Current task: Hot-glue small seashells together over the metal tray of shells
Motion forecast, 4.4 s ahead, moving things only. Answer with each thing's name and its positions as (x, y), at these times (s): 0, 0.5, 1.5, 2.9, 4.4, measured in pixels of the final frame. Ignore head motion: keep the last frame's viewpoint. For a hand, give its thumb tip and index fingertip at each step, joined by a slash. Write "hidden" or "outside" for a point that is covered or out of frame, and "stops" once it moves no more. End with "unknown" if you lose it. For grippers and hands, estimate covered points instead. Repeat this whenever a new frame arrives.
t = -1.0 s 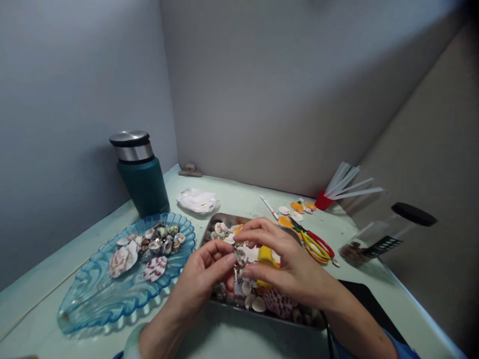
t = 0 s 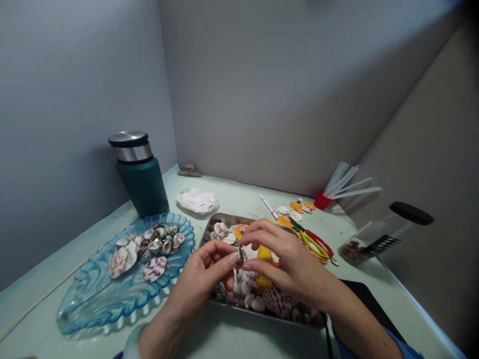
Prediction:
right hand: (245, 264)/(239, 249) (245, 263)/(236, 245) (243, 263)/(238, 244) (243, 258)/(236, 257) (245, 249)/(238, 251)

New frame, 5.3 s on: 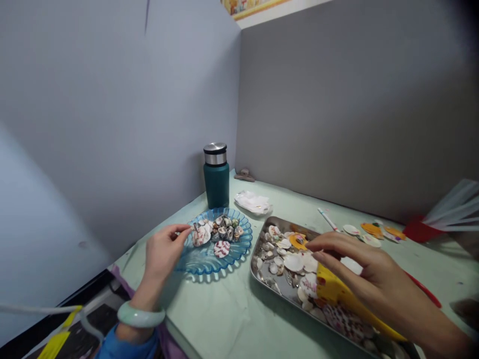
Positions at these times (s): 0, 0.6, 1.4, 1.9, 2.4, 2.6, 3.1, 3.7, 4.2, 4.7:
yellow hot glue gun: (337, 289) (337, 289) (339, 288) (391, 278) (381, 277) (380, 277) (380, 278) (396, 282) stops
small white seashell: hidden hidden hidden hidden hidden hidden hidden (300, 251) (288, 253) hidden
left hand: (191, 229)/(190, 229) (188, 229)/(192, 225) (275, 238)/(283, 241) (280, 245)/(276, 251) (284, 257)/(283, 264) (287, 264)/(284, 270) (288, 265)/(287, 269) (306, 259)/(303, 246) (287, 256)/(294, 256) (282, 240)/(281, 246)
right hand: (316, 254)/(307, 251) (318, 256)/(308, 254) (348, 304)/(344, 285) (375, 289)/(368, 274) (369, 291)/(362, 273) (368, 289)/(360, 274) (367, 290)/(358, 272) (375, 295)/(385, 329) (374, 293)/(386, 329) (375, 293)/(381, 325)

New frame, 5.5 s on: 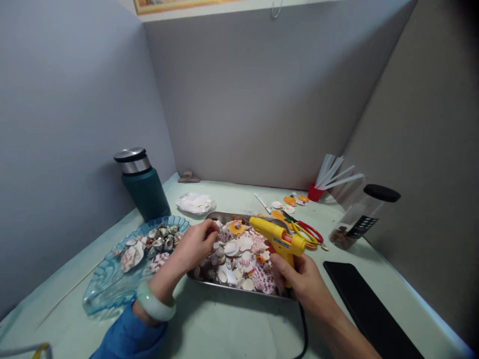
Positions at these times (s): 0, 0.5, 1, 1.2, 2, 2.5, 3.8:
yellow hot glue gun: (279, 238) (279, 238) (270, 231) (270, 231) (261, 254) (248, 254) (248, 254)
small white seashell: hidden hidden (236, 250) (236, 251) (223, 241) (230, 248) (231, 245)
left hand: (217, 233)/(219, 237) (212, 238)/(219, 237) (238, 249)/(238, 250) (237, 251)/(238, 258) (226, 244)/(225, 242) (231, 250)/(230, 246) (231, 247)/(229, 248)
right hand: (269, 253)/(273, 270) (268, 254)/(275, 270) (252, 246)/(257, 246) (251, 246)/(256, 250) (272, 266)/(266, 254) (242, 254)/(235, 248) (241, 250)/(239, 246)

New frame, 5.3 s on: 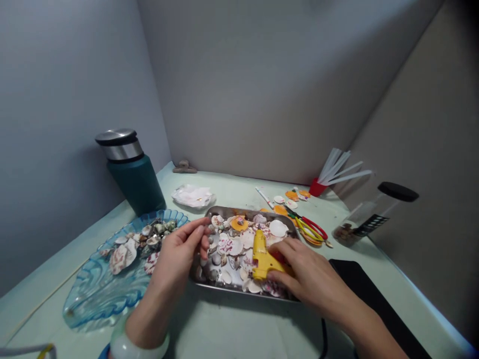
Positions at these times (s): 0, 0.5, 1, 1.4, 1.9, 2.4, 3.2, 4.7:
yellow hot glue gun: (264, 259) (268, 245) (279, 226) (278, 227) (282, 224) (286, 230) (282, 233) (279, 247)
small white seashell: (209, 223) hidden hidden hidden hidden (241, 244) (252, 255) (223, 233)
left hand: (211, 228)/(212, 220) (208, 238)/(214, 237) (226, 257)/(224, 262) (216, 250)/(220, 256) (224, 235)/(228, 233) (243, 246)/(245, 238) (253, 253)/(252, 240) (225, 229)/(219, 229)
right hand: (273, 271)/(273, 261) (275, 253)/(271, 243) (274, 238)/(269, 233) (274, 238)/(271, 236) (279, 236)/(276, 241) (270, 248)/(267, 244) (261, 248)/(261, 249) (265, 262)/(260, 246)

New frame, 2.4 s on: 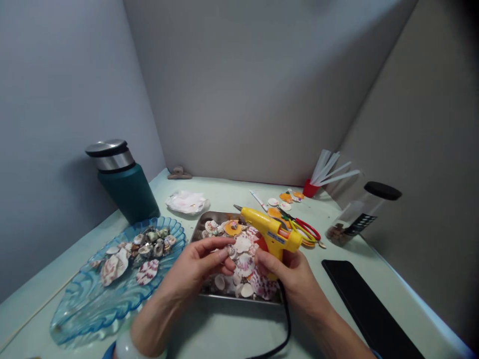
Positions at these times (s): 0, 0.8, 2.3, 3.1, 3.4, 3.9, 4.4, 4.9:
yellow hot glue gun: (274, 232) (268, 235) (265, 250) (273, 244) (275, 244) (274, 243) (275, 244) (270, 251)
small white seashell: (231, 248) (241, 259) (213, 238) hidden hidden hidden hidden hidden
left hand: (232, 250)/(235, 242) (242, 257)/(242, 244) (214, 234)/(209, 234) (219, 260)/(220, 266) (215, 250)/(216, 252) (217, 253)/(220, 254) (226, 263)/(230, 266) (224, 257)/(222, 257)
right hand: (258, 251)/(256, 247) (249, 252)/(250, 253) (254, 265)/(250, 250) (262, 254)/(263, 252) (261, 253)/(263, 250) (262, 254)/(263, 252) (262, 253)/(264, 254) (261, 260)/(262, 252)

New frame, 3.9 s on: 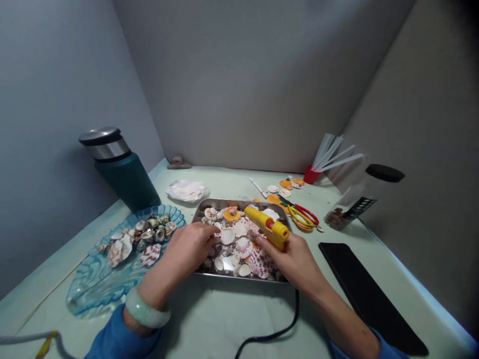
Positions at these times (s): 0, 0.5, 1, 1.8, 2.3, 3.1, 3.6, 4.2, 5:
yellow hot glue gun: (269, 226) (269, 227) (264, 233) (260, 240) (258, 242) (284, 255) stops
small pale spiral seashell: hidden hidden hidden hidden (217, 230) (184, 210) (183, 208) (185, 211) (213, 222)
tiny brownish seashell: hidden hidden hidden hidden hidden hidden hidden (206, 229) (222, 223)
left hand: (215, 238)/(218, 238) (224, 247)/(228, 249) (221, 240)/(220, 241) (215, 243)/(216, 250) (217, 230)/(218, 233) (185, 212)/(185, 207) (180, 210)/(186, 204) (183, 211)/(190, 208) (210, 219)/(218, 221)
right hand: (258, 237)/(260, 236) (258, 236)/(261, 238) (257, 243)/(258, 236) (270, 250)/(261, 237) (267, 253)/(267, 240) (223, 227)/(219, 230) (198, 238)/(197, 233) (210, 232)/(205, 233) (225, 224)/(226, 226)

